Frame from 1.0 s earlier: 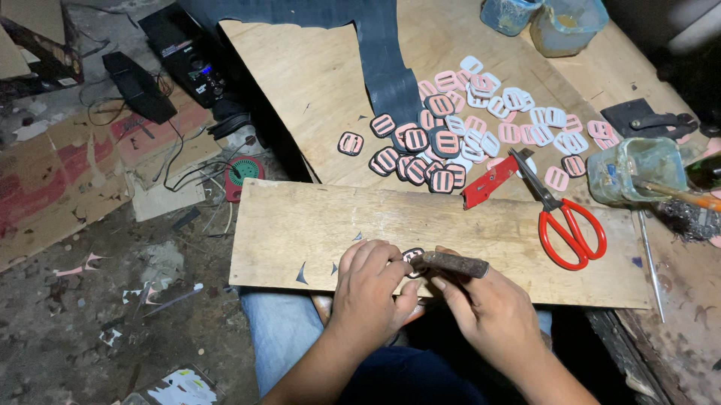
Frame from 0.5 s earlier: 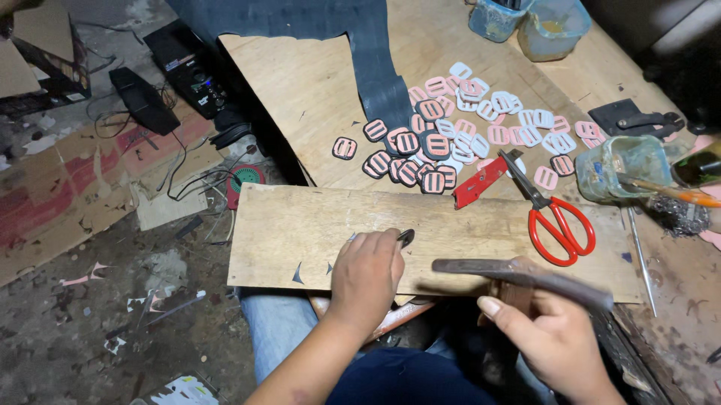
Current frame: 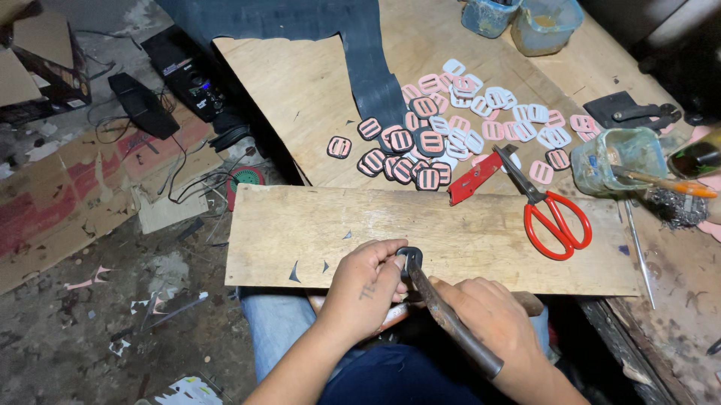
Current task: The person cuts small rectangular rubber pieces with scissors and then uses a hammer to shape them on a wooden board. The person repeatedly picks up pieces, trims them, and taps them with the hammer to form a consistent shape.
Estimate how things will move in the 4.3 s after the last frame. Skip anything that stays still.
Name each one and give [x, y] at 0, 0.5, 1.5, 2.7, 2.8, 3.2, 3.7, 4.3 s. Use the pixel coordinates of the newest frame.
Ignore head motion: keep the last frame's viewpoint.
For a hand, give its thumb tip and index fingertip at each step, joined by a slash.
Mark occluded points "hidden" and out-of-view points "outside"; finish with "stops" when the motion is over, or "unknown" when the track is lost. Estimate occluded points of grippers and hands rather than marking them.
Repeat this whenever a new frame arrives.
metal hammer with wooden handle: [453, 317] [447, 323] [435, 266] [478, 294] [472, 293] [468, 299] [464, 311] [448, 318]
black rubber-covered buckle: [409, 261] [421, 275] [404, 254] [397, 264] [402, 270] [409, 279] [406, 275] [412, 281]
left hand: [401, 261]/[408, 245] [406, 271]/[417, 259] [401, 279]/[401, 264] [396, 266]/[401, 250] [398, 271]/[405, 256] [402, 288]/[411, 272] [396, 278]/[410, 262] [399, 290]/[415, 271]
right hand: [438, 322]/[435, 283] [439, 330]/[429, 296] [427, 283]/[421, 252] [464, 311]/[460, 285] [455, 308]/[452, 287] [446, 310]/[445, 291] [441, 318]/[442, 296] [433, 319]/[429, 290]

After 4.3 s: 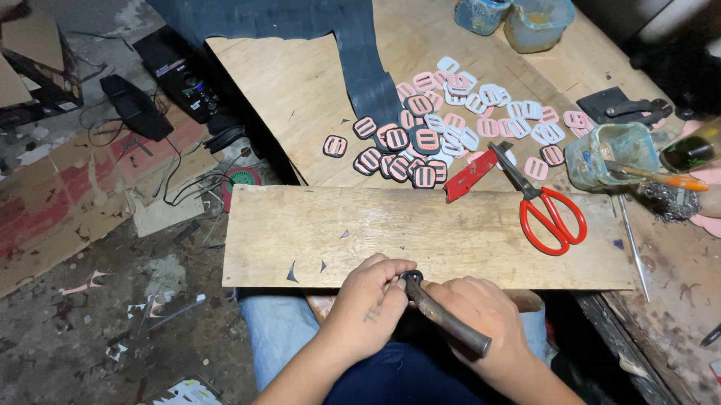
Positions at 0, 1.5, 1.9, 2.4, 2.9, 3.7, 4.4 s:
metal hammer with wooden handle: [446, 315] [426, 268] [436, 267] [461, 244] [486, 245] stops
black rubber-covered buckle: [410, 279] [398, 248] [399, 249] [392, 240] [431, 245] outside hidden
left hand: [397, 288]/[412, 269] [389, 269]/[391, 264] [390, 269]/[391, 262] [382, 242]/[382, 233] [411, 231]/[409, 224] [402, 226]/[391, 219] [379, 211]/[367, 211]
right hand: [432, 316]/[426, 287] [434, 292]/[417, 254] [436, 287]/[425, 253] [452, 258]/[452, 231] [439, 251]/[439, 238] outside [406, 226]/[413, 195]

